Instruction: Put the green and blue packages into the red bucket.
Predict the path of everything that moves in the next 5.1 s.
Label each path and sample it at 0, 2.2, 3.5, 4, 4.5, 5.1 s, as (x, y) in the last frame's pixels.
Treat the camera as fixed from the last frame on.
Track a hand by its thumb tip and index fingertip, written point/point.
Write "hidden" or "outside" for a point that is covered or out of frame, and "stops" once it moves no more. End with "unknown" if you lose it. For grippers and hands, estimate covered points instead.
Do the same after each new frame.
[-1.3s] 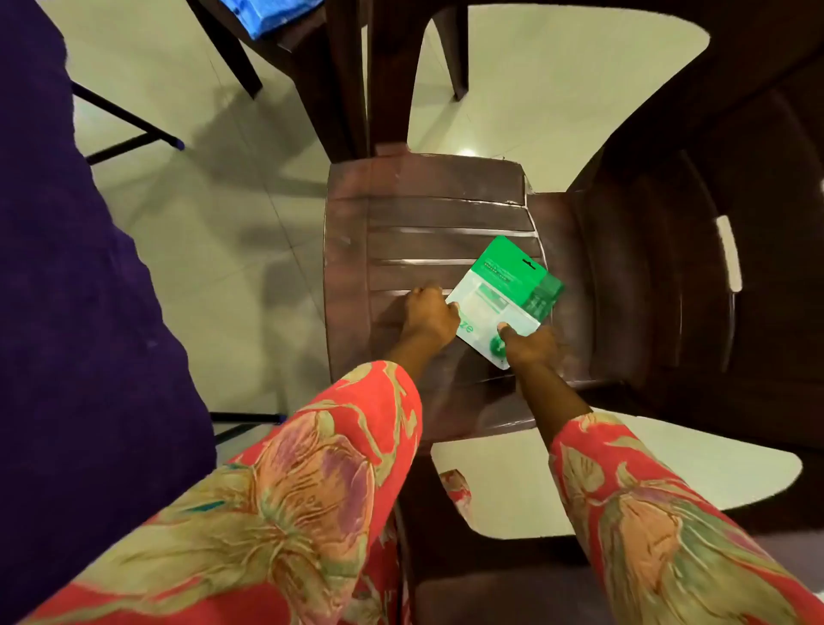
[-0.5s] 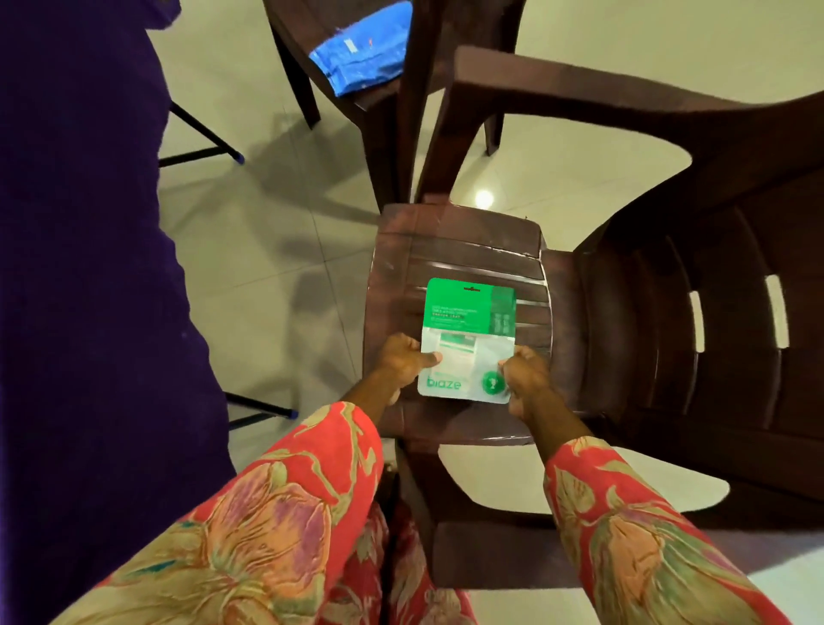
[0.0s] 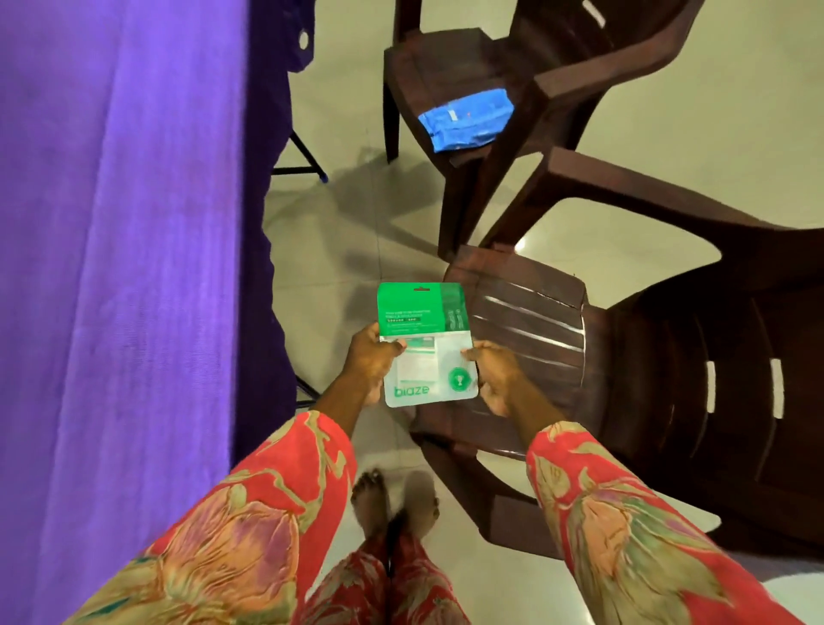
green and white package: (426, 343) (364, 270) (373, 166) (374, 147) (355, 116) (80, 58)
blue plastic package: (466, 120) (466, 120) (469, 119) (439, 86) (376, 52) (153, 21)
left hand: (407, 347)/(407, 328) (345, 273)/(344, 252) (360, 168)/(357, 159) (359, 147)/(357, 134) (346, 93)/(350, 78) (169, 74)/(144, 46)
right hand: (462, 355)/(453, 353) (445, 328)/(447, 320) (449, 147)/(456, 156) (445, 120)/(443, 109) (416, 54)/(399, 84) (189, 18)/(194, 55)

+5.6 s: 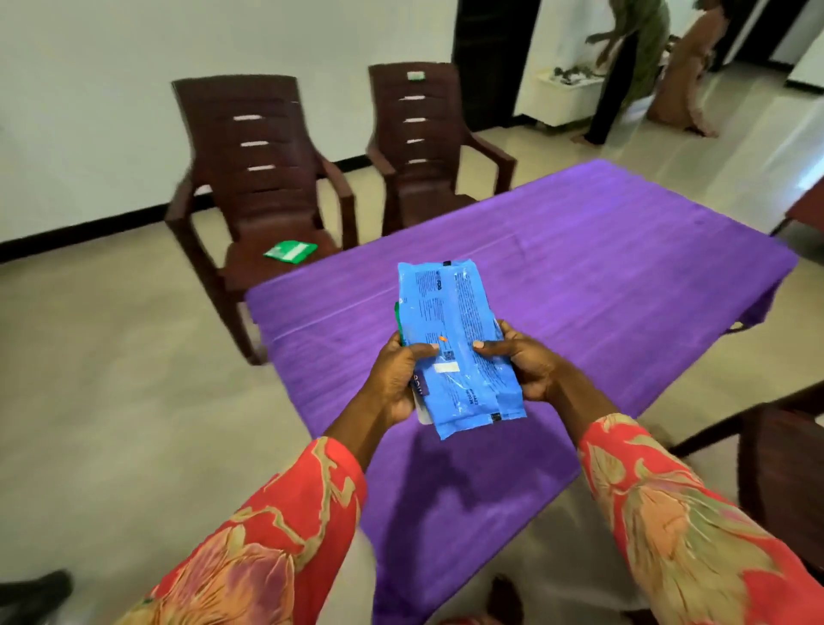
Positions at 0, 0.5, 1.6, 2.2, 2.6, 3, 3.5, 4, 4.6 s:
blue plastic package: (457, 345) (76, 424) (22, 209) (68, 117) (137, 103) (178, 119) (197, 154) (198, 153) (187, 131)
green package with white label: (291, 251) (291, 251) (291, 251) (291, 251) (291, 251) (291, 251) (287, 254) (294, 261) (272, 175)
left hand: (445, 356)/(450, 331) (156, 407)/(143, 379) (106, 275)/(103, 255) (150, 212)/(153, 204) (192, 208)/(193, 204) (221, 215)/(218, 208) (231, 240)/(228, 237) (233, 236)/(230, 234) (227, 216)/(226, 211)
right hand: (471, 355)/(464, 330) (178, 366)/(179, 386) (140, 264)/(144, 271) (227, 226)/(224, 226) (256, 222)/(253, 218) unknown

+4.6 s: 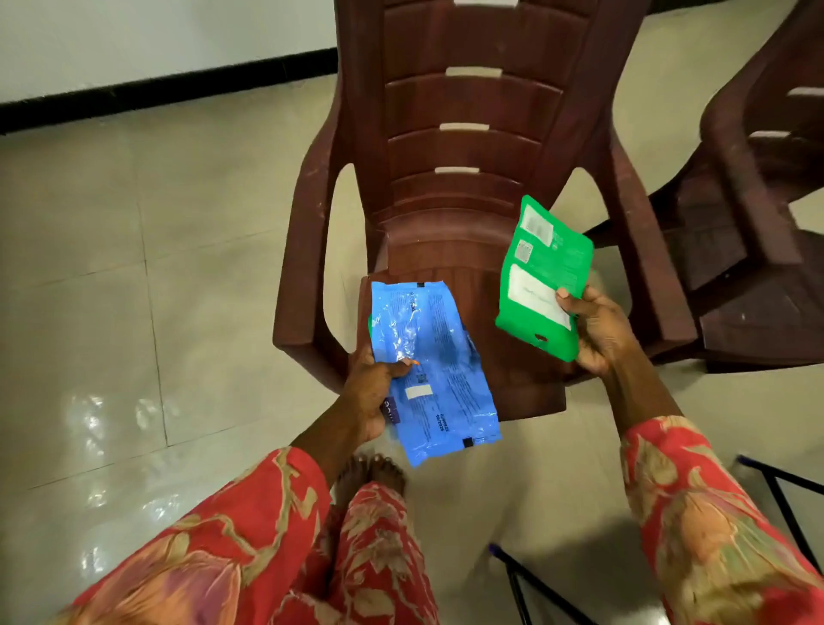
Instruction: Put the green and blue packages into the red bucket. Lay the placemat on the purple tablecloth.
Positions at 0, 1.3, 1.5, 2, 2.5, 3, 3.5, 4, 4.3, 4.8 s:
blue plastic package: (433, 370) outside outside outside outside outside outside outside stops
green package with white label: (545, 278) outside outside outside hidden outside outside hidden hidden hidden
left hand: (414, 363)/(411, 338) outside outside outside unknown
right hand: (548, 293)/(545, 274) outside outside outside unknown

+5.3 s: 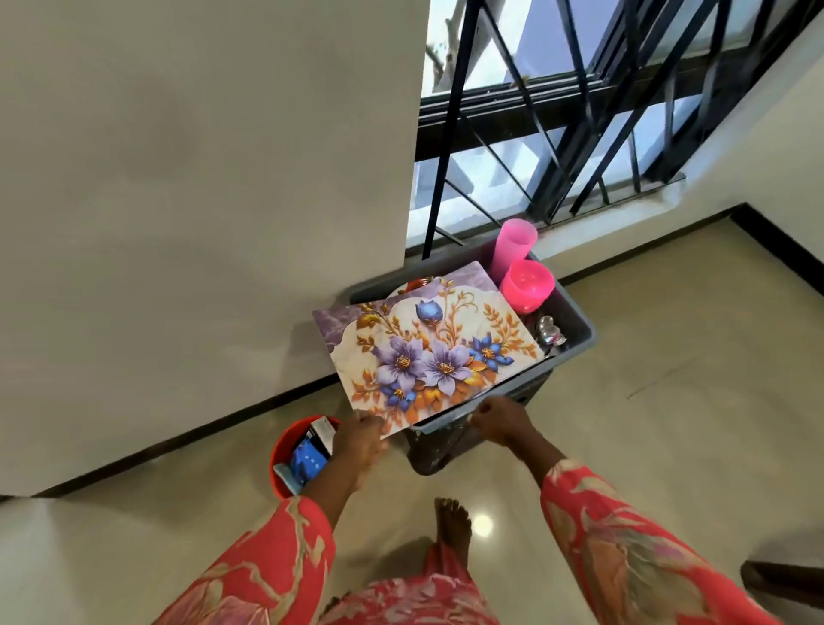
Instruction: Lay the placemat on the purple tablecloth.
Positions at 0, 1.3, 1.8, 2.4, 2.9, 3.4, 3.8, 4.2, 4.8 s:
stack of floral placemats: (430, 348) (432, 343) (437, 340) (547, 481) outside outside hidden hidden hidden
left hand: (378, 423)/(384, 421) (362, 369)/(341, 379) (360, 356)/(338, 361) (416, 457)/(399, 418) outside/(572, 565) outside outside outside outside
right hand: (473, 416)/(476, 421) (502, 324)/(519, 309) (526, 311)/(535, 302) (728, 506)/(750, 496) outside unknown

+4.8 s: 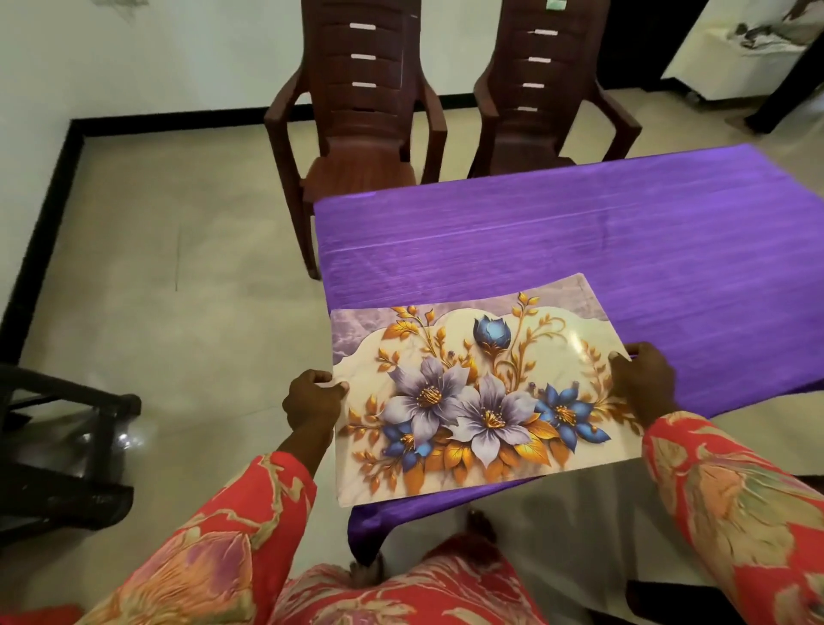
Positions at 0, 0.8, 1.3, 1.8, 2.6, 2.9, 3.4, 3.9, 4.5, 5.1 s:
stack of floral placemats: (482, 393) (498, 370) (516, 369) (535, 363) (529, 365) (526, 366) (528, 368) (529, 369) (533, 366) (579, 336)
single floral placemat: hidden hidden hidden (328, 427) (328, 427) (325, 425) (318, 422) (320, 424) (324, 415) (350, 425)
left hand: (346, 382)/(332, 381) (361, 387)/(353, 384) (376, 379)/(360, 375) (359, 390)/(349, 374) (356, 393)/(345, 387) (356, 395)/(345, 389) (357, 395)/(347, 395) (362, 403)/(352, 398) (363, 389)/(354, 376) (445, 325)/(429, 313)
right hand: (616, 354)/(623, 354) (598, 321)/(605, 328) (615, 318)/(614, 330) (633, 314)/(630, 308) (622, 324)/(621, 319) (622, 327)/(621, 322) (625, 326)/(622, 325) (627, 328)/(624, 324) (636, 323)/(630, 315) (689, 310)/(691, 301)

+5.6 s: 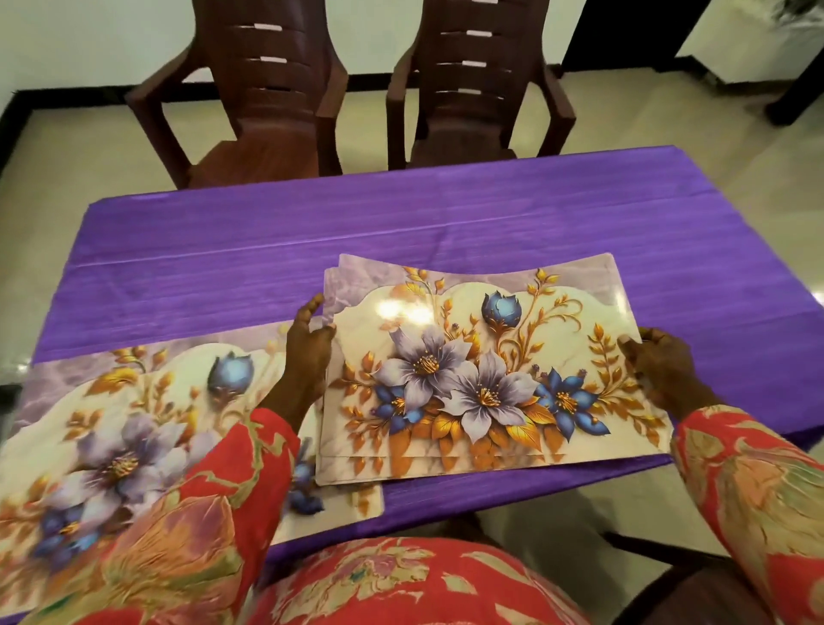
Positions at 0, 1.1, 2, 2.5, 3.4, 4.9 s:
stack of floral placemats: (489, 366) (631, 362) (622, 361) (670, 353) stops
left hand: (336, 327)/(327, 295) (501, 340)/(478, 349) (499, 328)/(475, 341) (544, 340)/(521, 349) (544, 327)/(525, 336) (537, 341)/(520, 357)
right hand: (623, 338)/(623, 334) (728, 328)/(741, 335) (729, 319)/(738, 335) (774, 299)/(788, 315) (772, 301)/(777, 308) (785, 305)/(786, 316)

